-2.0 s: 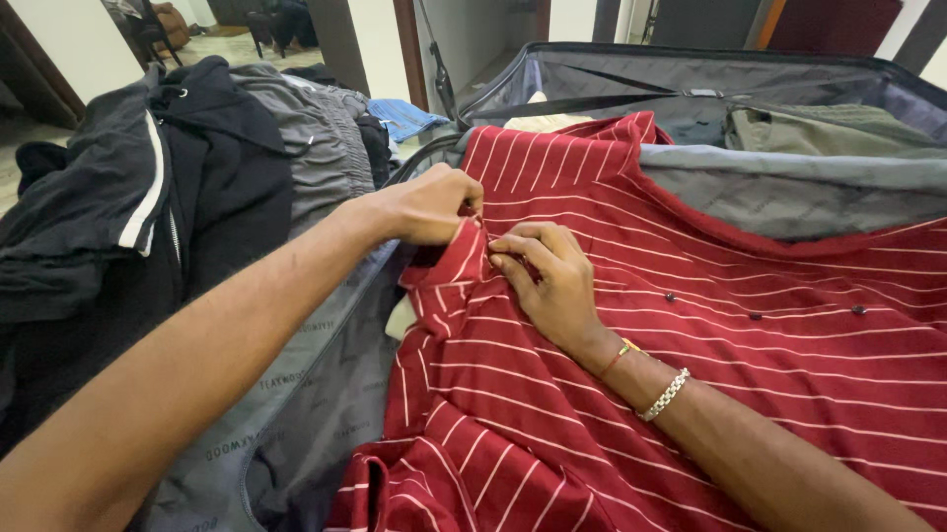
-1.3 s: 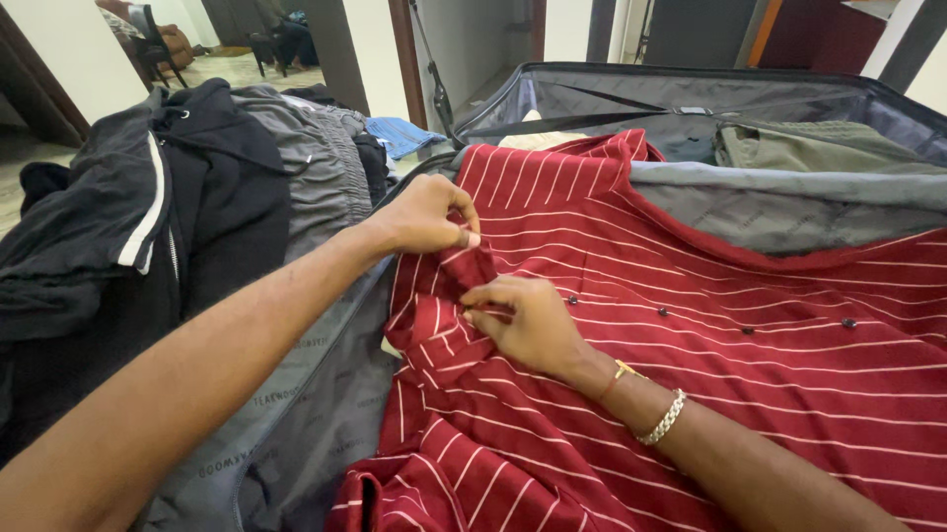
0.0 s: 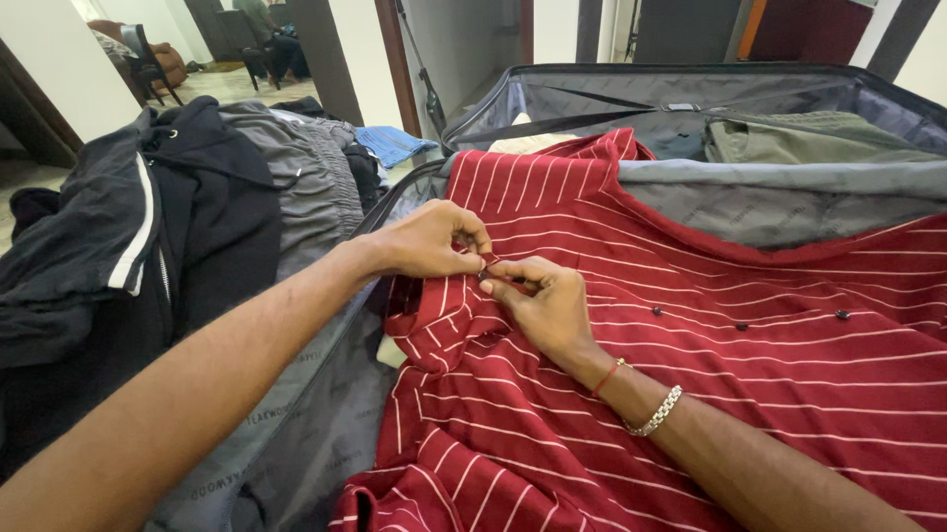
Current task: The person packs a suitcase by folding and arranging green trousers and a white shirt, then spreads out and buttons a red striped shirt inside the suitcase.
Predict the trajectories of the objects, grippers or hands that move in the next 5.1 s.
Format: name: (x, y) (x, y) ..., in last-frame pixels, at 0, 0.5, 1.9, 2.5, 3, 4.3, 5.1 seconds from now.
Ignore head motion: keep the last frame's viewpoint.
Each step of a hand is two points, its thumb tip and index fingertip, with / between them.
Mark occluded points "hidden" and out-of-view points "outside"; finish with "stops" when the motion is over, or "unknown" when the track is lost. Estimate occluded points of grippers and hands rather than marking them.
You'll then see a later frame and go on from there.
left hand: (478, 266)/(480, 256) (470, 269)/(471, 261) (478, 284)/(479, 266) (483, 286)/(481, 269) (484, 281)/(483, 274) (478, 281)/(487, 265) (481, 271)/(488, 259)

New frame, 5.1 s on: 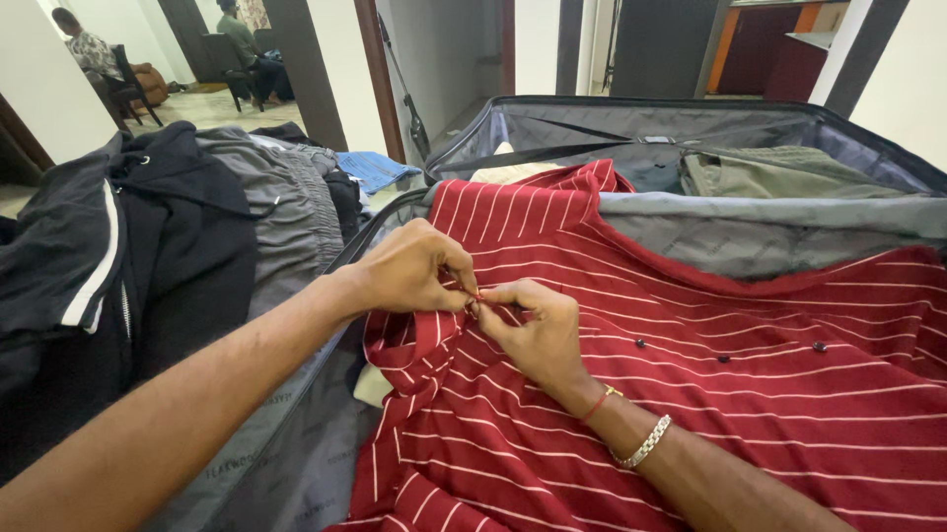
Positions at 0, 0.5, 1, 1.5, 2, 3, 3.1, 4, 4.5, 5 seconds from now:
red striped shirt: (636, 372) (636, 371) (633, 368) (633, 364) (623, 354) (618, 343) stops
left hand: (464, 303)/(471, 291) (459, 309)/(462, 303) (472, 292)/(473, 294) (459, 291)/(463, 293) (453, 298)/(455, 291) (400, 372)/(421, 329) (401, 381)/(428, 331) (450, 357)/(458, 327) (472, 287)/(466, 292) (451, 339)/(462, 308)
right hand: (479, 308)/(485, 294) (485, 307)/(492, 295) (483, 306)/(486, 299) (475, 317)/(473, 306) (474, 301)/(477, 290) (528, 368)/(552, 363) (541, 379)/(573, 360) (489, 351)/(495, 341) (491, 340)/(486, 321) (480, 348)/(475, 326)

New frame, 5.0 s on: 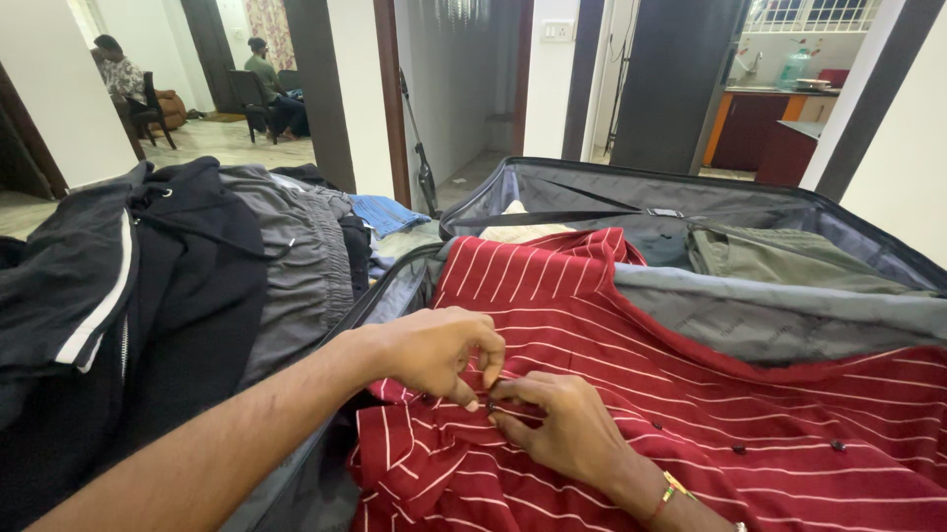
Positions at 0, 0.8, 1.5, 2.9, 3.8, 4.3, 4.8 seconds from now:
red striped shirt: (644, 426) (644, 425) (645, 415) (647, 418) (651, 418) (656, 438) (654, 454)
left hand: (469, 412)/(482, 378) (479, 387)/(473, 384) (495, 350)/(513, 348) (501, 367)/(495, 376) (507, 374)/(501, 374) (508, 381)/(505, 369) (511, 382)/(502, 364)
right hand: (498, 423)/(494, 398) (499, 418)/(497, 399) (505, 386)/(510, 377) (518, 391)/(514, 379) (515, 390)/(517, 378) (516, 384)/(511, 377) (512, 385)/(508, 374)

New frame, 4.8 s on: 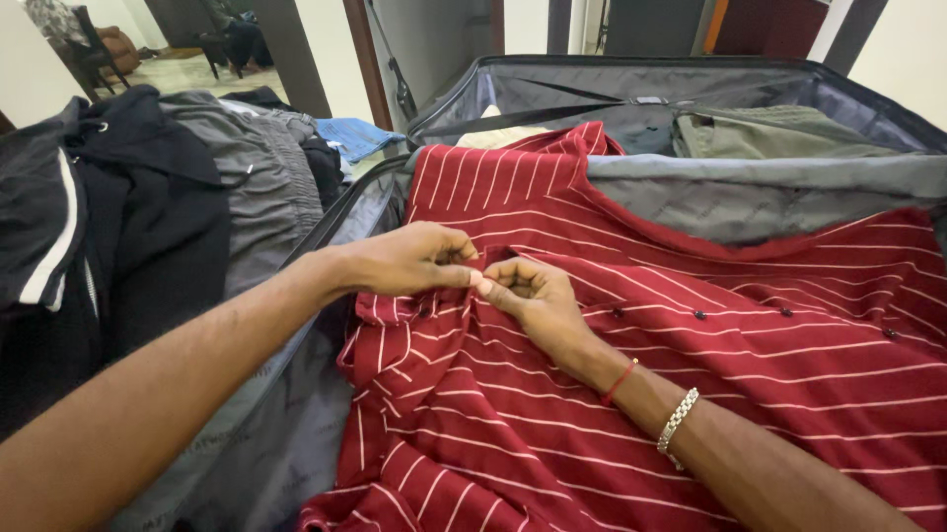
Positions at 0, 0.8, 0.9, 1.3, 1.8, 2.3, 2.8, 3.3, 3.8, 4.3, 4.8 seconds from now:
left hand: (479, 284)/(473, 269) (477, 264)/(483, 268) (479, 264)/(487, 266) (471, 273)/(487, 260) (477, 284)/(485, 267) (484, 281)/(492, 256) (490, 289)/(505, 273) (476, 265)/(491, 260) (483, 272)/(494, 242) (480, 274)/(487, 264) (469, 279)/(487, 269)
right hand: (485, 289)/(480, 279) (488, 288)/(491, 288) (489, 287)/(494, 290) (496, 277)/(493, 282) (494, 280)/(493, 278) (501, 276)/(498, 280) (501, 283)/(499, 292) (500, 277)/(519, 244) (505, 273)/(509, 266) (501, 275)/(509, 268) (509, 287)/(504, 287)

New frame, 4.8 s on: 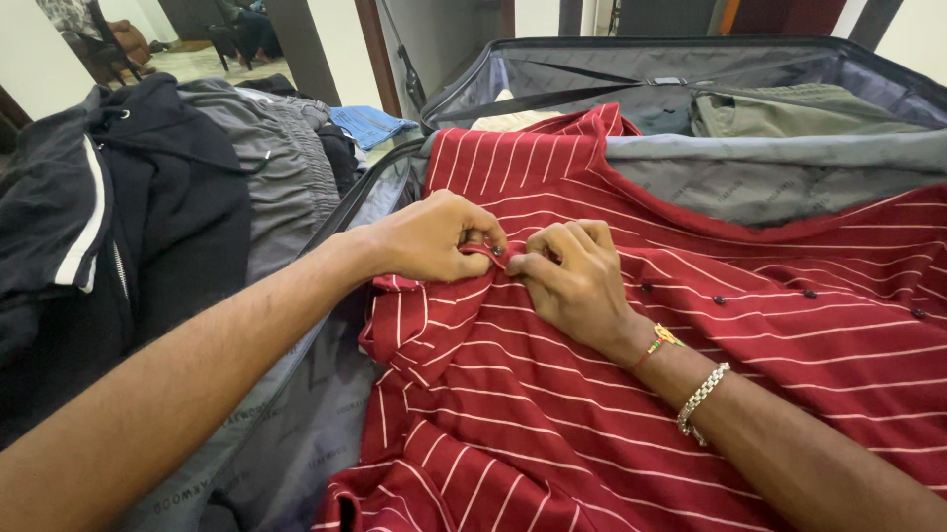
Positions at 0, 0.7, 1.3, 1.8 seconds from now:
left hand: (479, 263)/(497, 253) (401, 323)/(441, 302) (528, 326)/(537, 289) (523, 300)/(528, 284)
right hand: (520, 270)/(514, 270) (616, 307)/(611, 291) (586, 286)/(579, 287) (552, 336)/(549, 292)

